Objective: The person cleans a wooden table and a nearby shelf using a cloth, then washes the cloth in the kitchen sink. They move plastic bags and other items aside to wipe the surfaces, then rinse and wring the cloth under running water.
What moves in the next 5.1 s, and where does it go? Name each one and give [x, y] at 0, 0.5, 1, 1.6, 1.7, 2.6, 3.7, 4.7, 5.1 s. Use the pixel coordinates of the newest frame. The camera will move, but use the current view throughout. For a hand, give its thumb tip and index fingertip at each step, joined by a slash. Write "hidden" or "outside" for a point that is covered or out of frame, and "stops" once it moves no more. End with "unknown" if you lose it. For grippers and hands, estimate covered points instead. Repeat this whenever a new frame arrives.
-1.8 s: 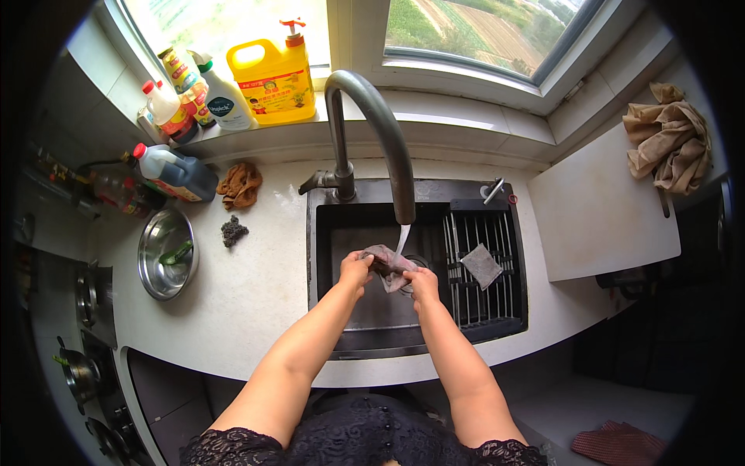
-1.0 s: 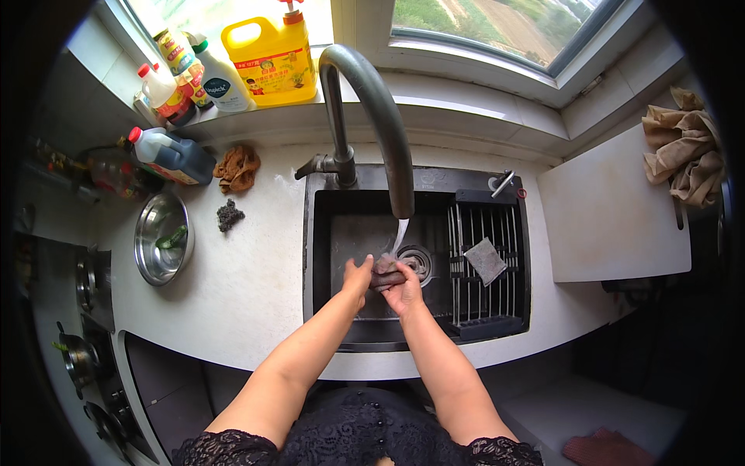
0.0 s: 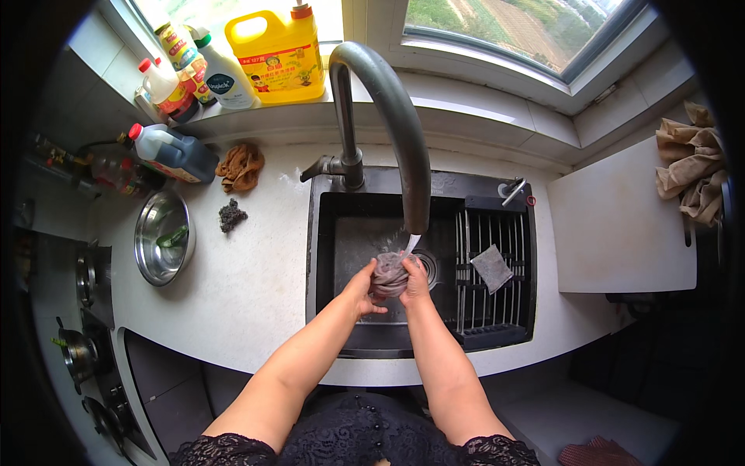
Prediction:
pink and gray cloth: [390, 275] [396, 266] [392, 272] [387, 273] [386, 272] [385, 265] [391, 263] [406, 294] [404, 284]
left hand: [376, 257]/[390, 269] [386, 248]/[397, 256] [393, 256]/[394, 266] [370, 256]/[387, 260] [370, 255]/[389, 261] [382, 287]/[387, 271] [358, 226]/[333, 212] [419, 317]/[416, 304] [413, 308]/[410, 298]
right hand: [404, 255]/[398, 254] [403, 254]/[405, 258] [401, 258]/[397, 266] [383, 276]/[390, 264] [382, 279]/[390, 264] [392, 261]/[386, 266] [417, 253]/[399, 247] [389, 282]/[406, 281] [399, 279]/[407, 277]

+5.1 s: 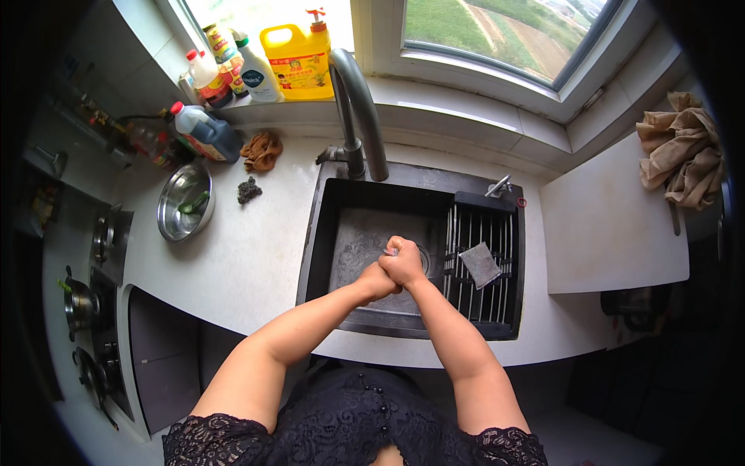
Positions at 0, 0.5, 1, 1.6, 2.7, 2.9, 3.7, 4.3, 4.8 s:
pink and gray cloth: [390, 263] [387, 261] [357, 241] [273, 211] [304, 57] [333, 53] [279, 60] [312, 250] [345, 269]
left hand: [397, 287]/[396, 279] [386, 277]/[381, 268] [355, 266]/[348, 251] [258, 200]/[283, 202] [307, 35]/[315, 26] [345, 34]/[357, 31] [302, 43]/[312, 35] [339, 264]/[345, 233] [335, 246]/[356, 256]
right hand: [385, 256]/[393, 255] [396, 265]/[400, 243] [364, 246]/[362, 240] [242, 248]/[244, 223] [348, 7]/[330, 4] [352, 14]/[335, 16] outside [355, 242]/[351, 238] [342, 287]/[351, 284]

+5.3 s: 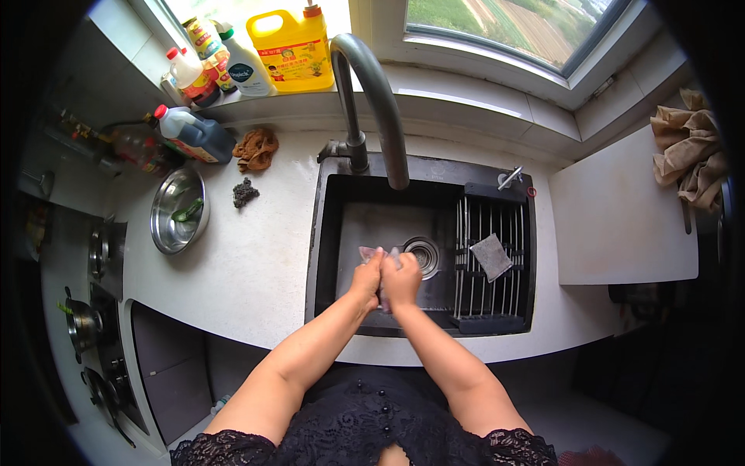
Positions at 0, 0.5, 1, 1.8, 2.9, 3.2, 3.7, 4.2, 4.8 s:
pink and gray cloth: [381, 270] [381, 270] [395, 271] [389, 274] [394, 283] [396, 277] [376, 279] [391, 290] [384, 288]
left hand: [377, 246]/[386, 257] [373, 243]/[385, 252] [367, 247]/[388, 256] [376, 248]/[396, 262] [390, 264]/[393, 266] [369, 266]/[378, 256] [363, 247]/[375, 267] [390, 266]/[397, 271] [382, 268]/[386, 273]
right hand: [388, 260]/[393, 267] [388, 259]/[394, 264] [434, 241]/[409, 244] [391, 263]/[398, 265] [403, 251]/[404, 254] [419, 261]/[412, 252] [378, 278]/[380, 277] [399, 261]/[405, 268] [376, 277]/[384, 282]

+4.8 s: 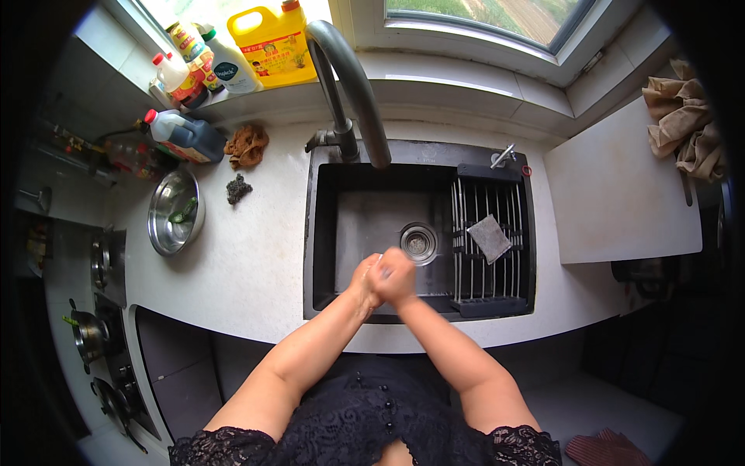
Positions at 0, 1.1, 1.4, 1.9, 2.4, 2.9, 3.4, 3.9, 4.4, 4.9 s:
pink and gray cloth: [383, 274] [383, 251] [381, 267] [380, 271] [378, 273] [378, 246] [401, 241] [383, 244] [375, 260] [379, 259]
left hand: [381, 254]/[385, 259] [373, 234]/[390, 236] [376, 239]/[390, 249] [382, 251]/[389, 257] [381, 242]/[394, 249] [359, 225]/[359, 225] [351, 231]/[361, 241] [370, 239]/[390, 240] [376, 245]/[385, 248] [380, 250]/[388, 258]
right hand: [375, 263]/[383, 267] [393, 251]/[402, 253] [383, 248]/[392, 257] [378, 250]/[384, 261] [385, 245]/[392, 257] [405, 264]/[415, 271] [393, 251]/[397, 239] [363, 269]/[376, 275] [383, 251]/[392, 261] [386, 260]/[393, 268]

